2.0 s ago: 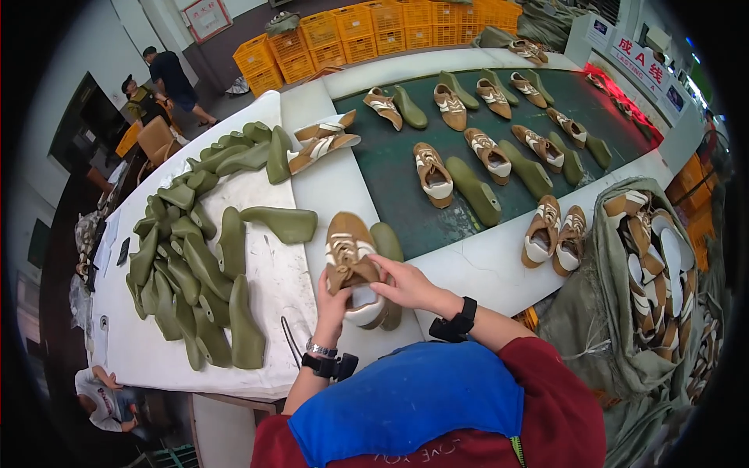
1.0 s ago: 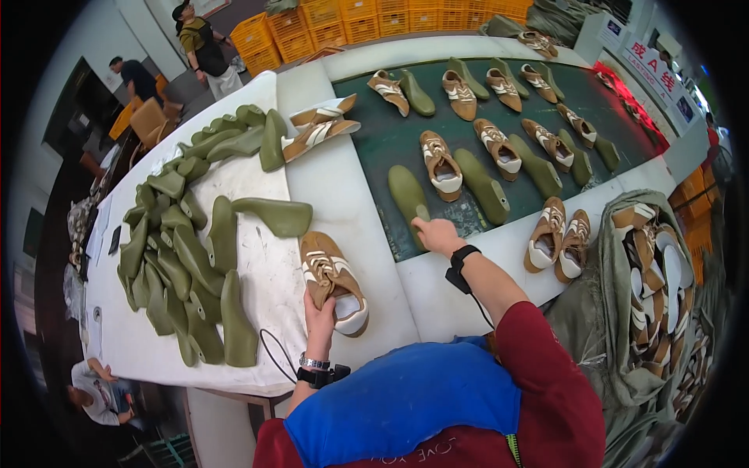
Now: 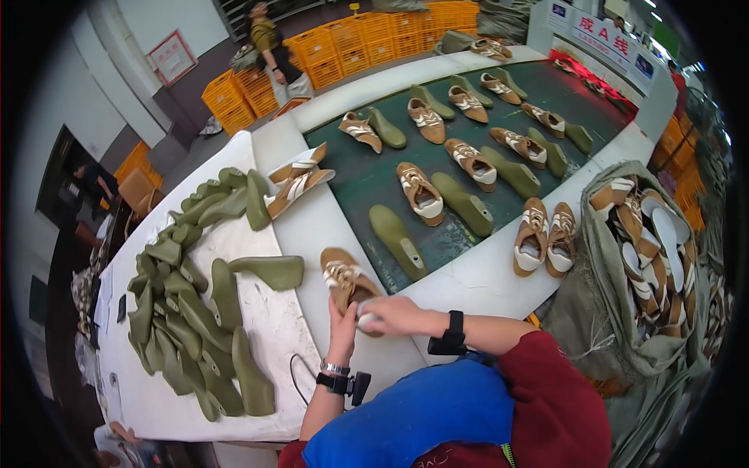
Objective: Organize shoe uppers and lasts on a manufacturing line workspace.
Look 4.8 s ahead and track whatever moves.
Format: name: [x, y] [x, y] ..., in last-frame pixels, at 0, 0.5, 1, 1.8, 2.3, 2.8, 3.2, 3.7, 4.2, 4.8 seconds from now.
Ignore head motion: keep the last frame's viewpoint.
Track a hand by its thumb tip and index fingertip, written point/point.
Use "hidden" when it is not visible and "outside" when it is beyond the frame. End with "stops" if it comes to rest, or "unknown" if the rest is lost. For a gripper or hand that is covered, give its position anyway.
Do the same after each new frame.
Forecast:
brown shoe upper with white stripes: [352, 289] [357, 221] [363, 213] stops
green plastic shoe last: [258, 199] [258, 199] [258, 199] [256, 199] [254, 205] [284, 226] [378, 249] [374, 158] [347, 143] [355, 145]
left hand: [353, 304]/[337, 291] [357, 321]/[353, 313] [305, 290]/[285, 282] [261, 227]/[248, 219] [263, 212]/[248, 220] [258, 259]/[243, 226] [325, 254]/[332, 250] [300, 247]/[305, 219] [300, 299]/[298, 274] [305, 328]/[302, 307]
right hand: [368, 325]/[364, 310] [372, 243]/[371, 234] [379, 238]/[374, 231] [429, 305]/[422, 288] [423, 313]/[417, 297] [406, 239]/[385, 257] [450, 244]/[427, 260] [388, 164]/[389, 165] [366, 183]/[365, 188] [381, 157]/[386, 151]

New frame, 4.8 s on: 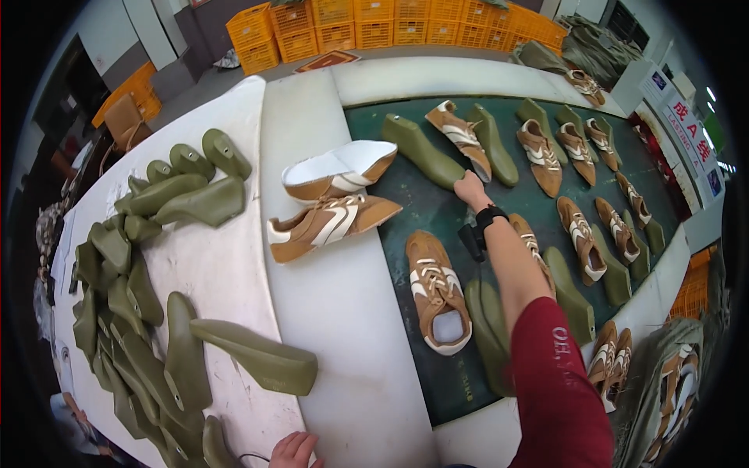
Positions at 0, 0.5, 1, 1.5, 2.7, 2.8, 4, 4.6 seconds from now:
green plastic shoe last: [424, 152] [441, 145] stops
brown shoe upper with white stripes: [331, 225] [323, 234] [403, 424] [397, 451] [417, 433] [413, 432] [497, 393] [423, 144]
left hand: [319, 460]/[315, 436] [315, 460]/[304, 439] outside/[319, 438] outside outside outside outside [355, 448]/[357, 438]
right hand: [457, 184]/[463, 176] [394, 222]/[375, 206] [493, 386]/[484, 389] outside outside outside [583, 402]/[564, 387] [454, 189]/[466, 182]

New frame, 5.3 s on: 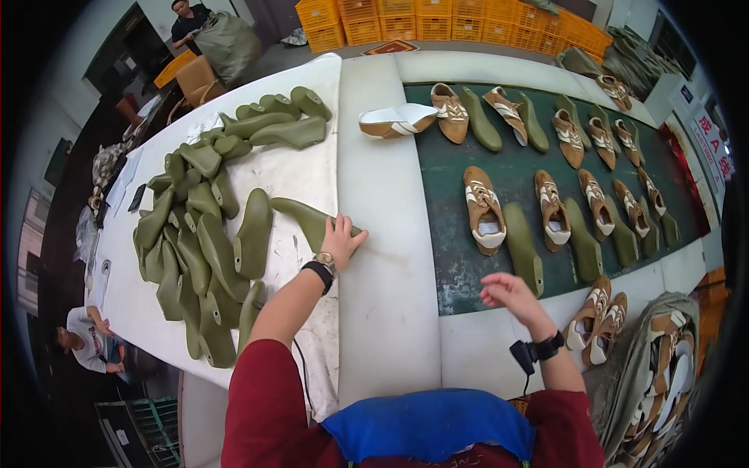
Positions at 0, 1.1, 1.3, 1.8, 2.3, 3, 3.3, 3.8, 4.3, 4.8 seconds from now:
green plastic shoe last: [316, 223] [450, 312] [455, 304] [463, 253] [472, 257] stops
brown shoe upper with white stripes: [588, 312] [588, 312] [588, 312] [588, 312] [578, 314] [472, 372] [476, 365] [467, 381] [460, 388] [455, 383]
left hand: [344, 249]/[364, 228] [433, 367]/[429, 327] [420, 363]/[420, 336] [421, 366]/[426, 346] [423, 367]/[432, 348] [453, 360]/[450, 352] [439, 360]/[434, 356] [442, 376]/[446, 358] [429, 374]/[455, 367] [425, 379]/[436, 382]
right hand: [489, 287]/[481, 282] [426, 342]/[446, 305] [432, 337]/[450, 302] [445, 281]/[454, 251] [548, 335]/[553, 329] [477, 380]/[487, 362] [492, 380]/[506, 358] [478, 382]/[479, 373] [471, 386]/[477, 374] [489, 376]/[502, 376]

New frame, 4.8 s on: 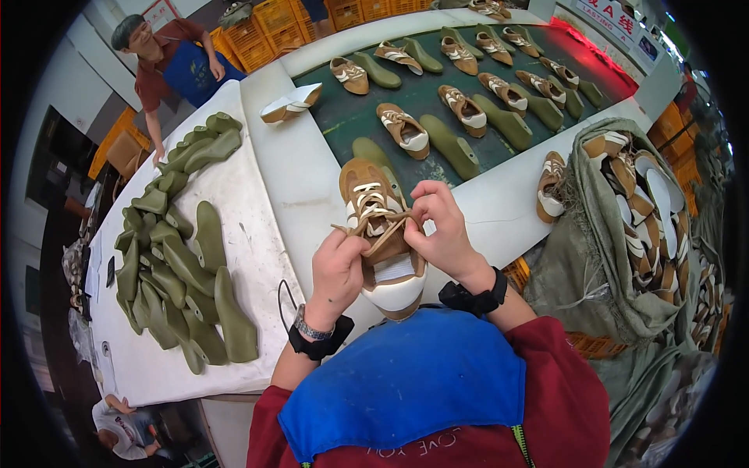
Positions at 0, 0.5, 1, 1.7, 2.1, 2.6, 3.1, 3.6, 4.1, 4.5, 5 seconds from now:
green plastic shoe last: [373, 158] [373, 158] [373, 158] [373, 158] [379, 170] [398, 166] stops
brown shoe upper with white stripes: [382, 238] [373, 232] [360, 242] [352, 150] stops
green plastic shoe last: [235, 317] [235, 317] [235, 317] [234, 308] [227, 307] [316, 261] [308, 245] stops
brown shoe upper with white stripes: [660, 201] [660, 201] [660, 201] [660, 201] [660, 201] [660, 201] [660, 201] [654, 200] [673, 198] [571, 191] [375, 187]
left hand: [358, 249]/[366, 245] [350, 239]/[333, 204] [356, 251]/[340, 224] [257, 337]/[223, 321] [257, 336]/[229, 325] [304, 270]/[316, 264] [379, 248]/[370, 224] [555, 266]/[567, 252] [540, 243]/[549, 226] [564, 203]/[558, 184] [357, 180]/[363, 175]
right hand: [411, 221]/[416, 210] [418, 212]/[416, 187] [391, 281]/[375, 263] [365, 172]/[362, 162] [403, 199]/[397, 186] [593, 240]/[598, 228] [577, 280]/[583, 271] [656, 246]/[665, 222] [669, 224]/[667, 210] [595, 220]/[569, 207] [505, 245]/[499, 217]

